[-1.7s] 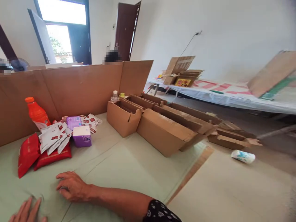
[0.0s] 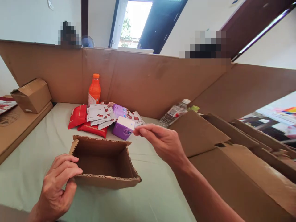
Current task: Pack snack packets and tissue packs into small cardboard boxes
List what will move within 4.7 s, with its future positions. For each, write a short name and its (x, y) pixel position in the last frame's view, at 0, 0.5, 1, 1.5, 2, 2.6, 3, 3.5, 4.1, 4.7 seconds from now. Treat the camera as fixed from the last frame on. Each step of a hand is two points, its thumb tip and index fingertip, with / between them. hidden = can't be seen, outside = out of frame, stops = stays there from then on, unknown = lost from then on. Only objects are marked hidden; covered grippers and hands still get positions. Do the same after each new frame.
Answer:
small cardboard box: (104, 163) (95, 165) (92, 165) (92, 165) (92, 165) (92, 168) (90, 164) (92, 164) (89, 162) (81, 187)
red snack bag: (78, 116) (76, 118) (89, 95) (55, 171) (69, 143) (80, 149) (74, 164) (89, 179) stops
bunch of white snack packets: (99, 115) (99, 115) (99, 115) (99, 115) (99, 115) (99, 115) (99, 115) (99, 115) (95, 113) (90, 131)
left hand: (70, 175)/(82, 175) (54, 182)/(65, 177) (46, 180)/(47, 164) (72, 163)/(65, 137) unknown
right hand: (138, 134)/(131, 137) (83, 122)/(79, 120) (103, 78)/(101, 81) unknown

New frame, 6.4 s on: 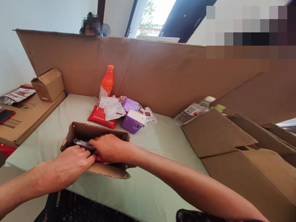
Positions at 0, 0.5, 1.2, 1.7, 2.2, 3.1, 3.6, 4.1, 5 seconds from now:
small cardboard box: hidden (100, 147) (101, 151) (101, 151) (101, 151) (97, 147) (98, 145) (99, 147) (20, 113)
bunch of white snack packets: (84, 144) (93, 143) (93, 143) (93, 143) (93, 143) (93, 143) hidden hidden hidden
white Super Meal packet: (113, 110) (113, 110) (107, 105) (116, 93) (101, 105) (92, 139) hidden hidden hidden
right hand: (97, 152)/(96, 147) (124, 117)/(118, 112) (114, 112)/(110, 111) (129, 93)/(121, 94) (120, 140)/(120, 117) (121, 135)/(114, 134) (129, 139)/(127, 125) (119, 165)/(116, 141) (46, 103)/(50, 91)

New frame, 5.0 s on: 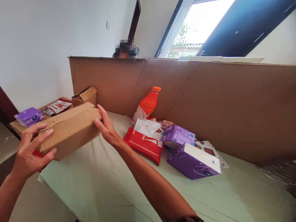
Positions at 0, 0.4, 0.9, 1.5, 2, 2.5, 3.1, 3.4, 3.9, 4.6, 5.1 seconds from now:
small cardboard box: (72, 129) (67, 117) (92, 114) stops
purple tissue pack: (194, 162) (194, 162) (194, 162) (194, 162) (194, 162) (194, 162) (194, 162) (194, 162) (194, 162) hidden (196, 215)
left hand: (56, 144)/(56, 131) (61, 122)/(58, 115) unknown
right hand: (95, 120)/(97, 106) (110, 155)/(108, 152) (152, 205)/(137, 190) unknown

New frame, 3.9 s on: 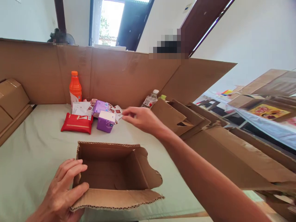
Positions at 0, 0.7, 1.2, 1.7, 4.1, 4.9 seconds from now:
small taped cardboard box: (116, 175) (110, 171) (110, 166) (110, 163) hidden (120, 166)
purple tissue pack: (106, 121) (146, 136) (97, 160) stops
purple tissue pack: (100, 108) (100, 108) (100, 108) (100, 108) (110, 115) (125, 139)
left hand: (76, 191)/(89, 189) (83, 188)/(90, 188) (81, 184)/(89, 186) (83, 182)/(90, 183) unknown
right hand: (122, 119)/(120, 117) (143, 145)/(143, 124) (93, 162)/(101, 148) (91, 159)/(102, 159) (113, 114)/(113, 106) (132, 153)/(124, 135)

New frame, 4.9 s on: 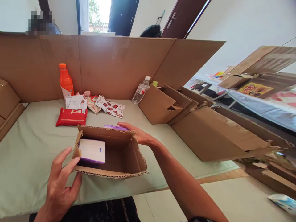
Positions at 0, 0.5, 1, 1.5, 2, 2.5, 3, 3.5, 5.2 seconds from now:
small taped cardboard box: (111, 152) (111, 155) (108, 159) (112, 157) (111, 149) (103, 150) (101, 152) (99, 159) (22, 106)
purple tissue pack: (116, 128) (118, 127) (137, 144) (118, 152) (110, 149) (110, 149) hidden hidden hidden
left hand: (74, 167)/(78, 159) (73, 169)/(82, 168) (80, 169)/(87, 171) (82, 172)/(85, 175) (77, 168)/(84, 168) (80, 161)/(77, 145) (78, 153)/(81, 140) (72, 190)/(76, 168) (90, 171)/(93, 156)
right hand: (123, 140)/(116, 125) (122, 136)/(121, 129) (152, 157)/(147, 124) (123, 154)/(122, 146) (122, 150)/(113, 135) (127, 161)/(122, 146) (124, 165)/(115, 142) (118, 164)/(110, 148) (156, 91)/(163, 83)

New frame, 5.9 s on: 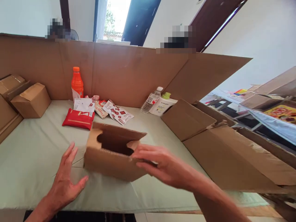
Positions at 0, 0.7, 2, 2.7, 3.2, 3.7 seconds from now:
small open cardboard box: (113, 152) (106, 175) (90, 163) (88, 164) (88, 165) (89, 167)
red snack bag: (79, 119) (79, 119) (76, 122) (105, 132) (104, 137) (101, 149)
left hand: (83, 172)/(78, 150) (72, 201)/(83, 200) (43, 184)/(59, 181) (49, 181)/(60, 178) unknown

